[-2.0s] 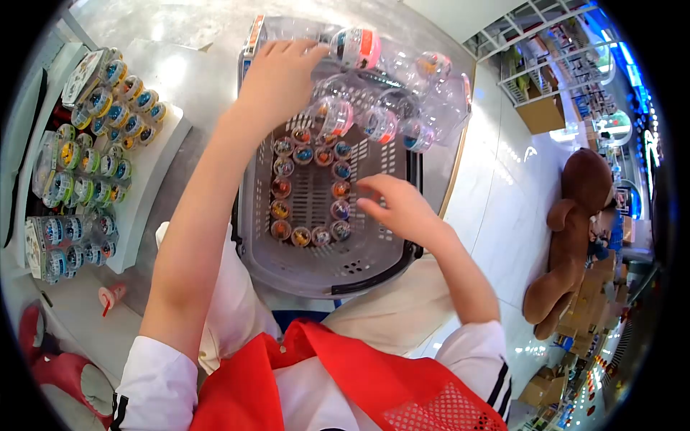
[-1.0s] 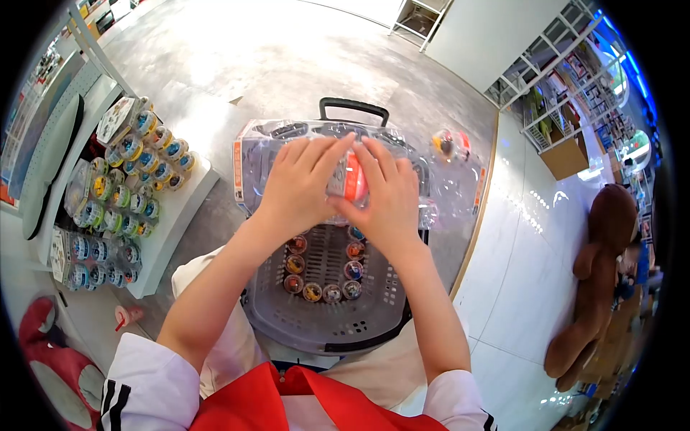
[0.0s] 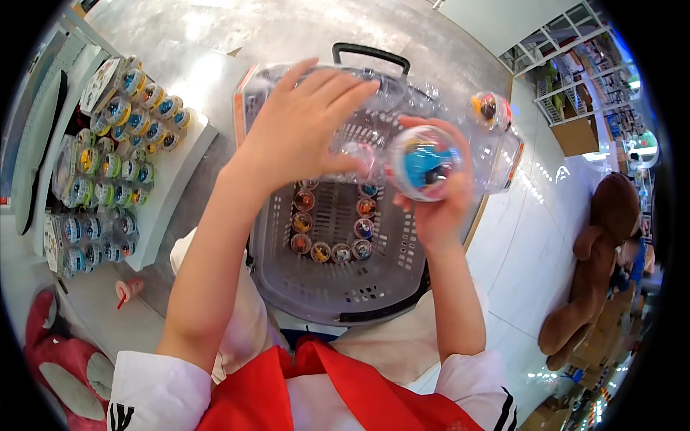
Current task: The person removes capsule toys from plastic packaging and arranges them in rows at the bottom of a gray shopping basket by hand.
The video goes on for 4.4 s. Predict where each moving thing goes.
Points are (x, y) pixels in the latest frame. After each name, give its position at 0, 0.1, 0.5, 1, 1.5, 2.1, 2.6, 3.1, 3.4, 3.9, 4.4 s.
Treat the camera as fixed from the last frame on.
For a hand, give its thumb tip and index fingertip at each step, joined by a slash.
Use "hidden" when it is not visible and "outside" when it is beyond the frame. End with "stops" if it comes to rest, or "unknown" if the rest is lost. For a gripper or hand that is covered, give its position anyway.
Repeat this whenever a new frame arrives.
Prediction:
clear plastic blister packaging: (379, 127) (378, 125) (367, 116) (347, 96) (362, 98) (383, 117) (381, 122) (371, 120) (374, 115) (360, 103) (357, 105)
pink capsule with blue toy car: (423, 163) (433, 190) (340, 233) (332, 206) (327, 188) stops
pink capsule with yellow toy car: (491, 110) (479, 101) (445, 91) (411, 63) (431, 69) (479, 93) (475, 103) (532, 123) (361, 256) (345, 196) (349, 196)
pink capsule with teal toy car: (447, 170) (445, 169) (436, 166) (409, 133) (426, 143) (455, 170) (454, 174) (439, 178) (442, 174) (424, 156) (417, 154)
pink capsule with dark toy car: hidden (399, 162) (398, 158) (380, 135) (394, 142) (410, 164) (408, 168) (394, 167) (398, 162) (388, 151) (385, 150)
pink capsule with orange toy car: (359, 161) (355, 161) (354, 155) (344, 138) (353, 142) (358, 157) (357, 163) (343, 159) (346, 153) (344, 146) (342, 145)
left hand: (351, 157)/(376, 86) (356, 128)/(365, 67) (357, 103)/(351, 38) (359, 88)/(353, 29) (357, 102)/(365, 47) (351, 143)/(377, 70) (352, 146)/(377, 75) (339, 126)/(358, 78) (350, 109)/(358, 69) (352, 99)/(349, 56) (352, 92)/(348, 53)
right hand: (468, 173)/(425, 122) (495, 189)/(419, 146) (332, 225)/(338, 220) (316, 194)/(335, 187) (320, 199)/(340, 187) (473, 81)/(491, 88) (457, 86)/(480, 105) (565, 122)/(527, 99) (374, 252)/(352, 232) (349, 185)/(350, 192) (355, 191)/(351, 195)

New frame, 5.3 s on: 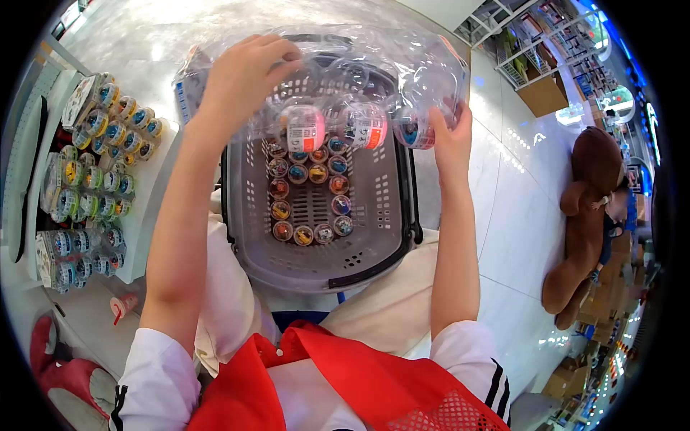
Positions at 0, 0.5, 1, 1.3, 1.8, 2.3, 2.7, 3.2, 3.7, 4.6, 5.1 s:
clear plastic blister packaging: (329, 86) (317, 107) (316, 100) (321, 89) (321, 90) (307, 91) (298, 89) (290, 88) (305, 86) (297, 87) (295, 85)
pink capsule with teal toy car: (414, 129) (415, 134) (415, 124) (418, 108) (413, 101) (370, 163) (306, 201) (303, 195) (300, 190) stops
pink capsule with dark toy car: (363, 126) (363, 134) (368, 122) (368, 109) (368, 105) (364, 104) (360, 104) (358, 100) (361, 101) (361, 102) (361, 93)
pink capsule with orange toy car: (302, 128) (298, 137) hidden hidden hidden hidden (312, 124) (309, 119) (306, 115) (306, 114) (308, 108)
left hand: (292, 64)/(291, 54) (295, 63)/(300, 46) (359, 138)/(384, 90) (357, 129)/(381, 76) (357, 121)/(383, 74) (357, 116)/(376, 74) (341, 88)/(350, 71) (339, 89)/(345, 77) (334, 77)/(343, 67) (296, 89)/(322, 68) (292, 82)/(321, 61)
right hand: (436, 107)/(451, 99) (429, 93)/(433, 102) (432, 81)/(442, 86) (408, 111)/(447, 98) (391, 102)/(438, 83) (379, 151)/(362, 145) (296, 196)/(301, 195) (302, 192)/(307, 190) (299, 162)/(301, 175) (339, 109)/(390, 84) (341, 101)/(388, 76)

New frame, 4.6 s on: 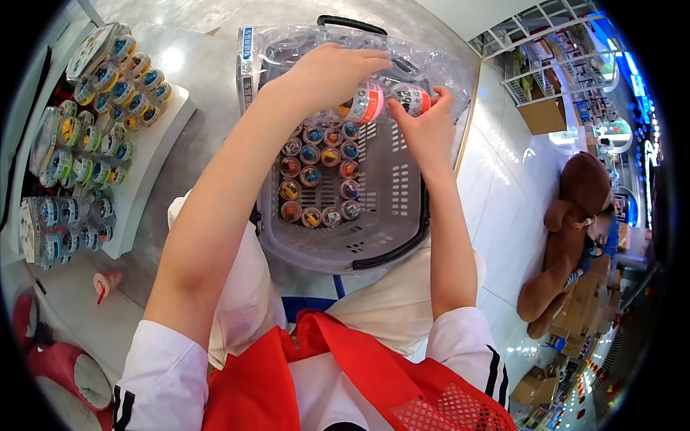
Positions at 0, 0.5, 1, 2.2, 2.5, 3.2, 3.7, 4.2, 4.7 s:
clear plastic blister packaging: (356, 73) (354, 72) (354, 74) (341, 61) (347, 65) (353, 75) (334, 71) stops
pink capsule with dark toy car: (410, 101) (411, 94) (412, 96) (329, 166) (329, 174) (319, 193) (319, 181) (319, 169) hidden
pink capsule with orange toy car: (360, 102) (363, 97) (364, 94) (369, 89) (368, 88) (362, 92) (369, 93) (359, 88) (361, 87)
left hand: (355, 76)/(383, 62) (352, 68)/(384, 54) (371, 101)/(384, 56) (363, 97)/(386, 51) (362, 98)/(389, 52) (343, 93)/(370, 45) (351, 90)/(371, 59) (344, 82)/(368, 40) (342, 82)/(369, 37)
right hand: (390, 103)/(437, 90) (392, 96)/(435, 82) (386, 93)/(433, 87) (333, 175)/(327, 182) (332, 183)/(330, 186) (327, 200)/(333, 191) (313, 198)/(325, 179) (323, 194)/(332, 175) (326, 171)/(330, 159)

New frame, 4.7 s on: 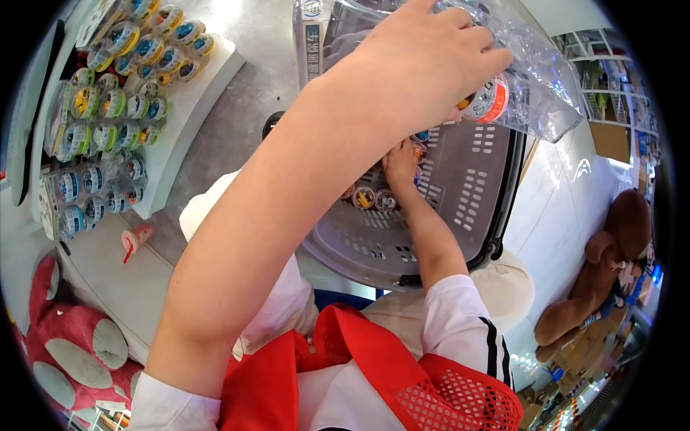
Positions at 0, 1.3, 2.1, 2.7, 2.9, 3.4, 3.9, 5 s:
clear plastic blister packaging: (442, 62) (487, 82) (500, 88) (497, 85) (497, 86) (481, 78) (476, 77) (470, 77)
pink capsule with dark toy car: hidden (439, 153) (439, 153) (439, 153) (439, 153) (417, 158) hidden hidden
pink capsule with orange toy car: (483, 99) (488, 89) (492, 92) stops
left hand: (456, 82)/(507, 27) (477, 77)/(532, 35) (484, 84)/(539, 44) (484, 83)/(540, 41) (489, 84)/(545, 42) (489, 83)/(538, 37) (485, 88)/(531, 34) (478, 79)/(531, 34)
right hand: (390, 153)/(397, 141) (396, 113)/(403, 102) (397, 114)/(415, 93) (410, 130)/(413, 110) (403, 138)/(399, 121) (399, 164)/(390, 144) (383, 161)/(378, 145) (370, 129)/(375, 116)

